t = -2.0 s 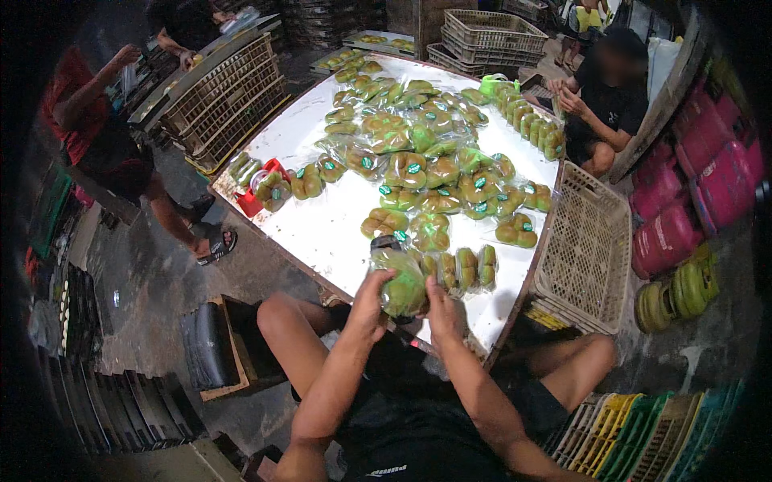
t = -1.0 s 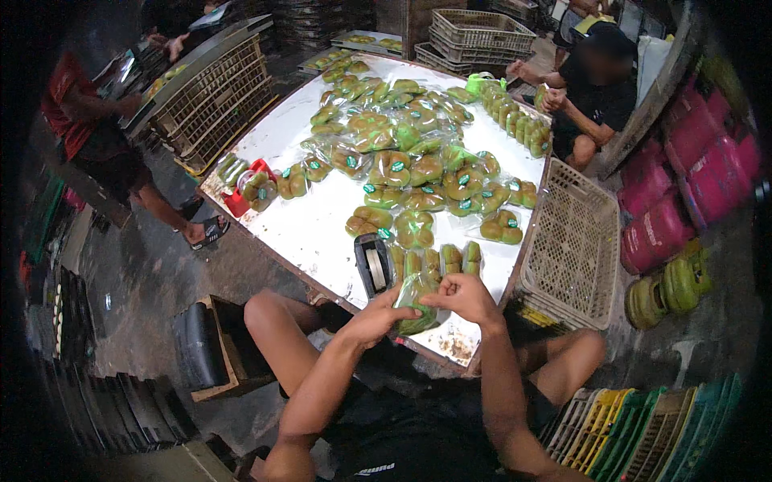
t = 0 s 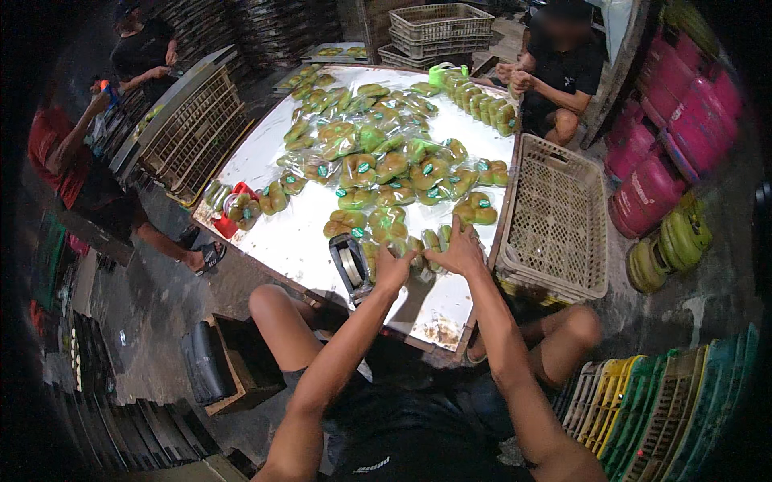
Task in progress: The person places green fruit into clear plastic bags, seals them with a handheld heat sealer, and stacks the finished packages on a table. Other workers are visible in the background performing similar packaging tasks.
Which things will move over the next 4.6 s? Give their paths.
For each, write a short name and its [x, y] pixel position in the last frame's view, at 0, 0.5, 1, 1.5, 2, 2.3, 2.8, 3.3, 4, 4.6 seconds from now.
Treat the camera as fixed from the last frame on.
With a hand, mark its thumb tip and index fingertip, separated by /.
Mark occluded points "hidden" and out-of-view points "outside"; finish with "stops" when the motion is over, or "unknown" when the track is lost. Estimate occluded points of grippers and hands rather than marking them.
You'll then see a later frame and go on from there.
clear bag of green fruit: [462, 236] [559, 210] [547, 260] hidden hidden hidden hidden hidden hidden hidden
row of bagged green fruit: [421, 246] [526, 205] [528, 253] stops
clear bag of green fruit: [474, 210] [474, 210] [474, 210] [474, 210] [434, 231] [368, 270] [380, 341] [383, 311] [382, 305] [382, 336]
left hand: [413, 251]/[393, 245] [520, 201]/[498, 190] [531, 251]/[519, 246] [436, 274]/[429, 265] [394, 275]/[381, 263] [380, 270]/[373, 263] [356, 280]/[387, 294] [383, 292]/[395, 288] [384, 292]/[374, 267] [382, 315]/[380, 312]
right hand: [425, 258]/[461, 216] [530, 217]/[568, 197] [531, 259]/[549, 249] [517, 236]/[542, 225] [444, 253]/[449, 239] [405, 274]/[421, 244] [385, 304]/[393, 309] [409, 272]/[409, 278] [404, 280]/[388, 281] [392, 314]/[394, 309]

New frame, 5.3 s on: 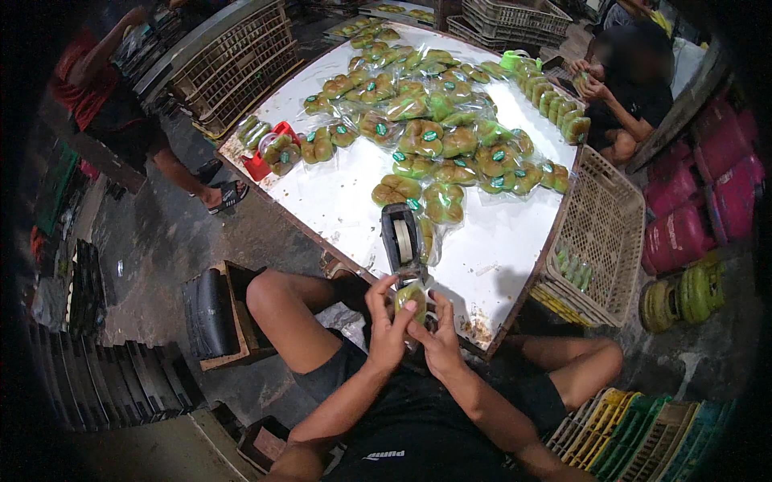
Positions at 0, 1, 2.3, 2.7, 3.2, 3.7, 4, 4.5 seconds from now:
clear bag of green fruit: [410, 306] [411, 301] hidden [442, 232] stops
clear bag of green fruit: [443, 202] [443, 202] [451, 230] [434, 281] [451, 328] [462, 349] [461, 329] [465, 336]
left hand: [410, 305]/[393, 280] [421, 325]/[411, 280] [423, 218]/[413, 219] [416, 268]/[424, 262] [456, 319]/[454, 304] [463, 337]/[462, 332] [436, 289]/[457, 293] [445, 299]/[443, 278]
right hand: [414, 319]/[429, 293] [416, 310]/[432, 310] [439, 273]/[484, 227] [442, 317]/[462, 267] [458, 313]/[472, 273] [487, 300]/[475, 297] [479, 298]/[478, 298] [461, 317]/[450, 299]

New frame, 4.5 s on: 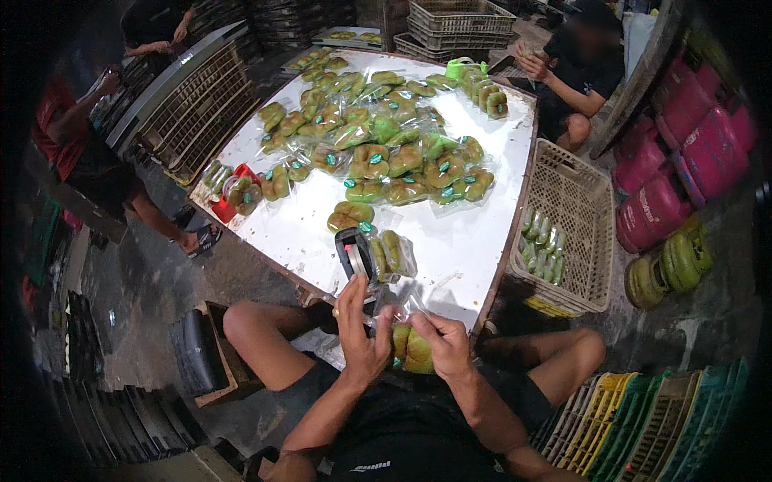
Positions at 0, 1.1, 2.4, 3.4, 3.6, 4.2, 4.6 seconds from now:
clear bag of green fruit: [414, 346] [374, 349] [381, 330] [412, 250] stops
clear bag of green fruit: [351, 217] [351, 217] [351, 217] [404, 216] [454, 237] [480, 241] [436, 285]
left hand: [392, 314]/[388, 294] [371, 332]/[363, 326] [381, 323]/[384, 307] [373, 248]/[379, 235] [399, 254]/[397, 228] [469, 250]/[470, 240] [419, 279]/[404, 256]
right hand: [414, 329]/[403, 313] [380, 350]/[382, 328] [390, 326]/[400, 297] [406, 270]/[452, 227] [419, 272]/[454, 245] [485, 270]/[513, 257] [424, 308]/[443, 261]

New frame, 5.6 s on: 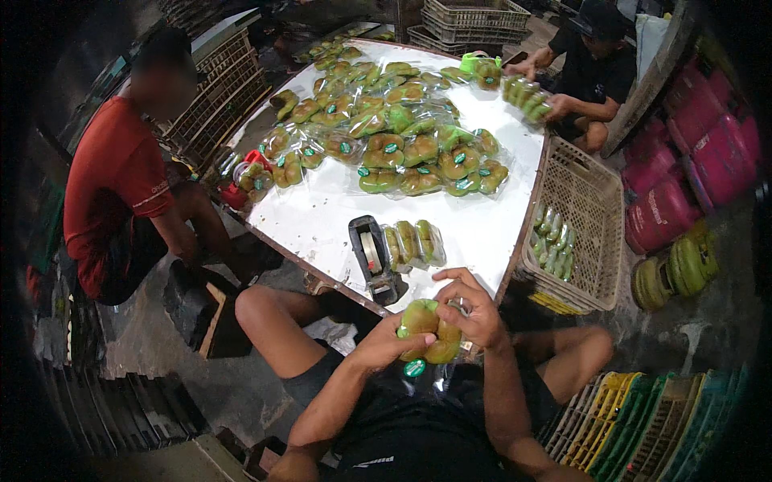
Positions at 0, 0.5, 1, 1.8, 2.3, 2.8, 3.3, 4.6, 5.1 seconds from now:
clear bag of green fruit: [428, 333] [432, 354] [432, 328] [396, 301] [408, 309] [423, 338] [413, 360] [413, 331] [413, 338]
left hand: [435, 339]/[437, 321] [345, 295]/[374, 268] [340, 287]/[363, 261] [396, 288]/[401, 284] [405, 297]/[414, 294] [426, 332]/[425, 321] [424, 344]/[430, 342] [418, 319]/[415, 316] [405, 306]/[401, 310]
right hand: [439, 308]/[445, 305] [450, 311]/[454, 326] [453, 320]/[467, 332] [421, 337]/[450, 293] [424, 338]/[444, 302] [446, 289]/[447, 281] [433, 310]/[431, 316] [433, 300]/[434, 290] [420, 313]/[429, 319]

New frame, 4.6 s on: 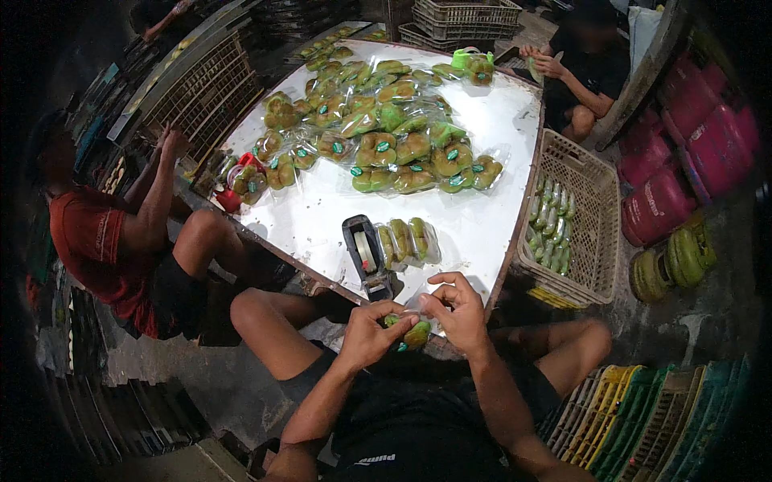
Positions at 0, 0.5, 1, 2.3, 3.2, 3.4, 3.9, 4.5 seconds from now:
clear bag of green fruit: [408, 330] [408, 337] [376, 312] [389, 312] [435, 236] stops
clear bag of green fruit: [376, 148] [376, 148] [376, 148] [376, 148] [397, 160] [421, 187] [411, 269] [417, 325]
left hand: [412, 317]/[409, 314] [399, 305]/[395, 309] [364, 309]/[365, 293] [364, 284]/[373, 279] [394, 178]/[372, 158] [413, 186]/[408, 174] [415, 259]/[392, 239] [417, 326]/[421, 300]
right hand: [426, 298]/[427, 288] [414, 311]/[423, 317] [381, 300]/[391, 290] [394, 312]/[401, 279] [422, 250]/[441, 235] [432, 243]/[456, 225] [433, 275]/[436, 257] [432, 320]/[439, 304]

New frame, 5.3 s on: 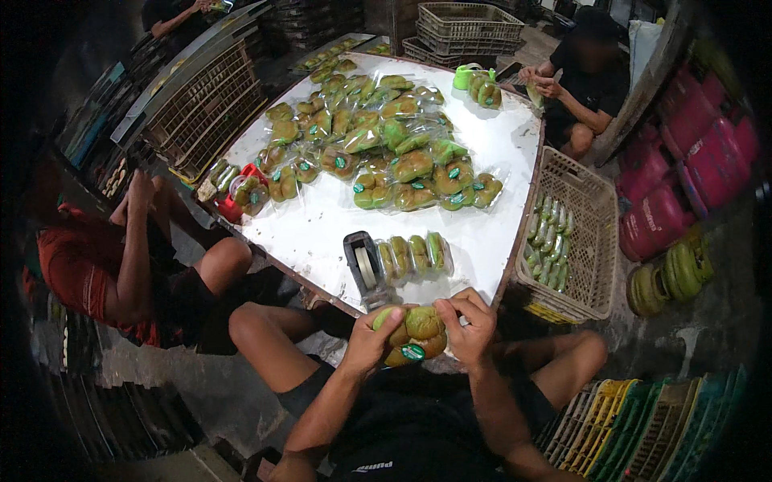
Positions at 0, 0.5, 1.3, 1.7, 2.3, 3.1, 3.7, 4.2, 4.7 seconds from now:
clear bag of green fruit: [401, 255] [401, 255] [401, 255] [401, 255] [401, 255] [401, 255] [400, 249] [577, 220] [580, 277]
clear bag of green fruit: [419, 253] [419, 253] [419, 253] [419, 253] [419, 253] [419, 253] [415, 251] [580, 224] [575, 288]
clear bag of green fruit: [437, 251] [437, 251] [437, 251] [437, 251] [437, 251] [437, 251] [431, 248] [593, 224] [585, 293]
clear bag of green fruit: [413, 334] [415, 338] [405, 344] [375, 334] [350, 311] [421, 283] [451, 246] [609, 223] [597, 295]
clear bag of green fruit: [385, 259] [385, 259] [385, 259] [385, 259] [385, 259] [385, 259] [387, 252] [568, 212] [571, 275]
left hand: [402, 311]/[416, 308] [402, 307]/[401, 291] [396, 315]/[392, 320] [373, 321]/[365, 307] [353, 316]/[351, 296] [369, 287]/[387, 286] [413, 249]/[394, 252] [581, 217]/[562, 211] [558, 271]/[551, 278]
right hand: [441, 306]/[442, 308] [421, 315]/[415, 302] [411, 320]/[415, 318] [382, 338]/[390, 317] [395, 312]/[406, 315] [430, 282]/[439, 265] [421, 260]/[458, 227] [597, 224]/[614, 215] [586, 271]/[599, 275]

